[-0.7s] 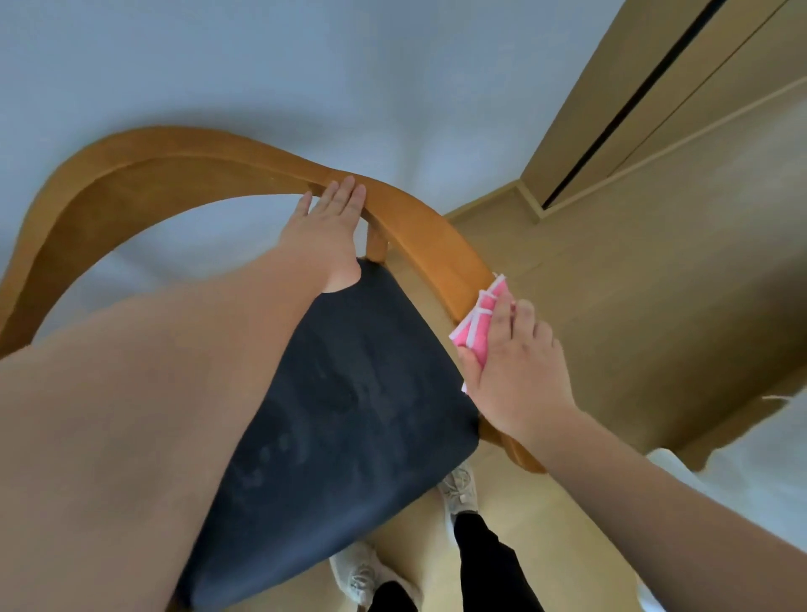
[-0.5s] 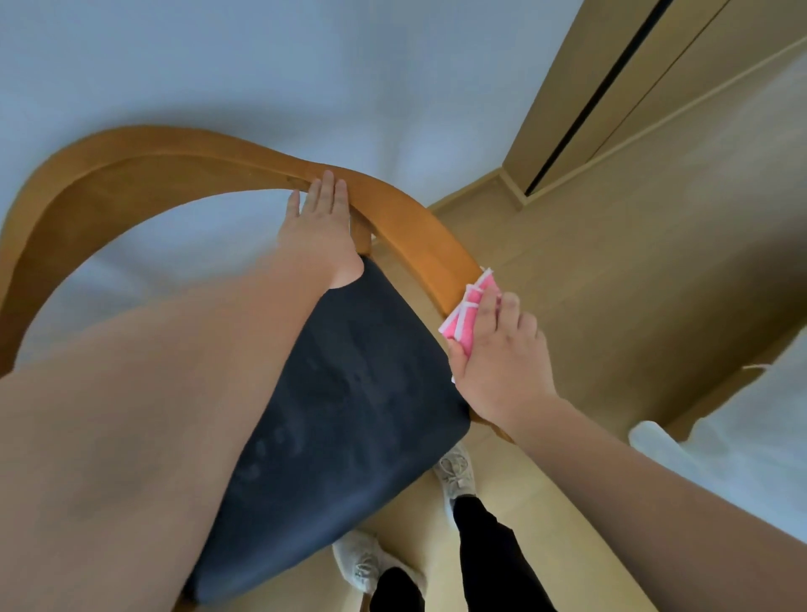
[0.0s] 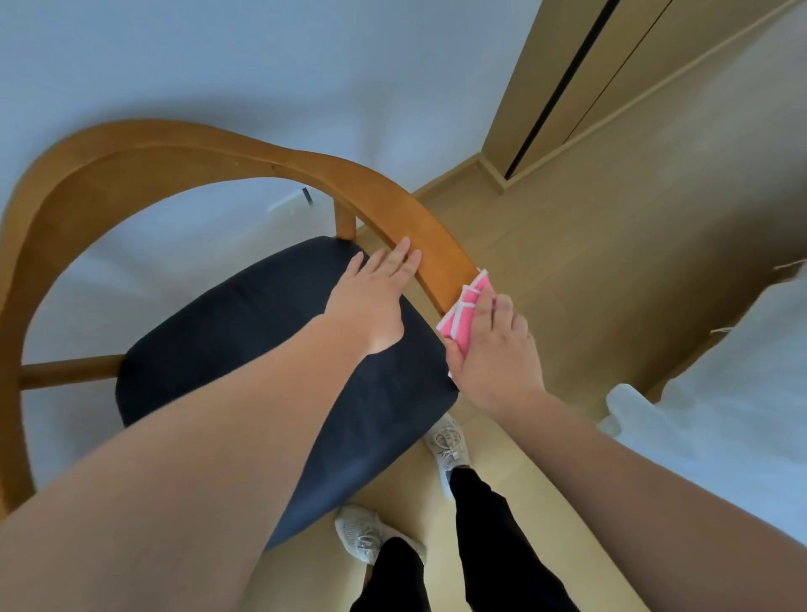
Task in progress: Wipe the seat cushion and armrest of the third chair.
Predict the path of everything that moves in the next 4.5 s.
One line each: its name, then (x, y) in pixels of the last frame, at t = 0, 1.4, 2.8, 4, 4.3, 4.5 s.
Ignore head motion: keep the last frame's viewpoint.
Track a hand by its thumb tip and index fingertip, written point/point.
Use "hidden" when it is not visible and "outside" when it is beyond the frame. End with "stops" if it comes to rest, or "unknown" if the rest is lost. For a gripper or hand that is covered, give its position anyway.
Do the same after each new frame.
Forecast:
pink cloth with white trim: (465, 319) (84, 292) (168, 206) outside hidden hidden
left hand: (385, 304)/(417, 238) (28, 437)/outside (65, 438)/outside outside unknown
right hand: (450, 345)/(493, 298) (147, 280)/(76, 280) (198, 204)/(140, 206) (23, 406)/outside unknown

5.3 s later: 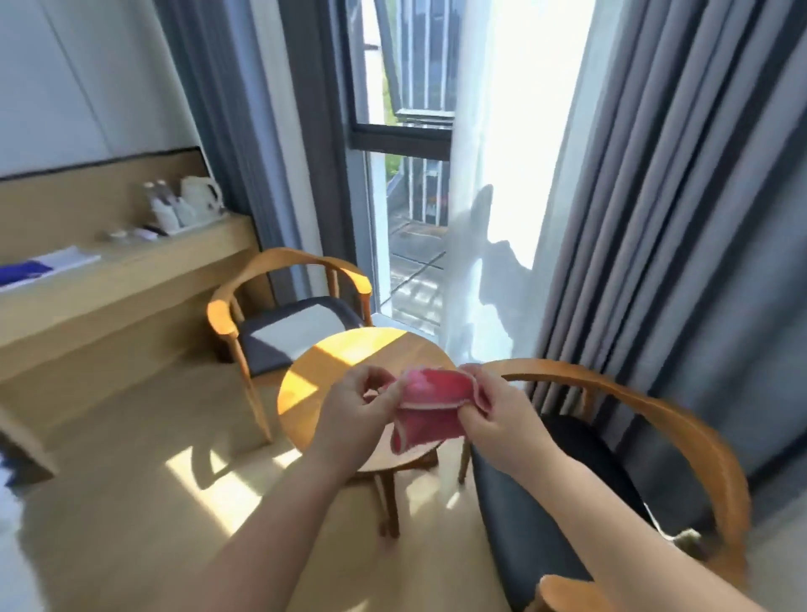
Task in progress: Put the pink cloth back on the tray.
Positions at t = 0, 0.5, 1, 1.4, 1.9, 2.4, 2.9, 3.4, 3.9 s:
pink cloth with white trim: (432, 408) (88, 396) (80, 319) (58, 296) (9, 265) outside (25, 229) (41, 246) (50, 261)
left hand: (399, 378)/(393, 386) (80, 384)/(54, 323) (61, 301)/(56, 290) (35, 274)/(32, 268) outside outside (8, 226)/(4, 218) (22, 243)/(24, 247) (33, 265)/(37, 263)
right hand: (451, 401)/(431, 380) (94, 357)/(70, 359) (89, 291)/(75, 288) (75, 265)/(76, 267) (26, 254)/(19, 256) (7, 248)/outside (38, 228)/(26, 222) (46, 238)/(49, 236) (62, 255)/(60, 261)

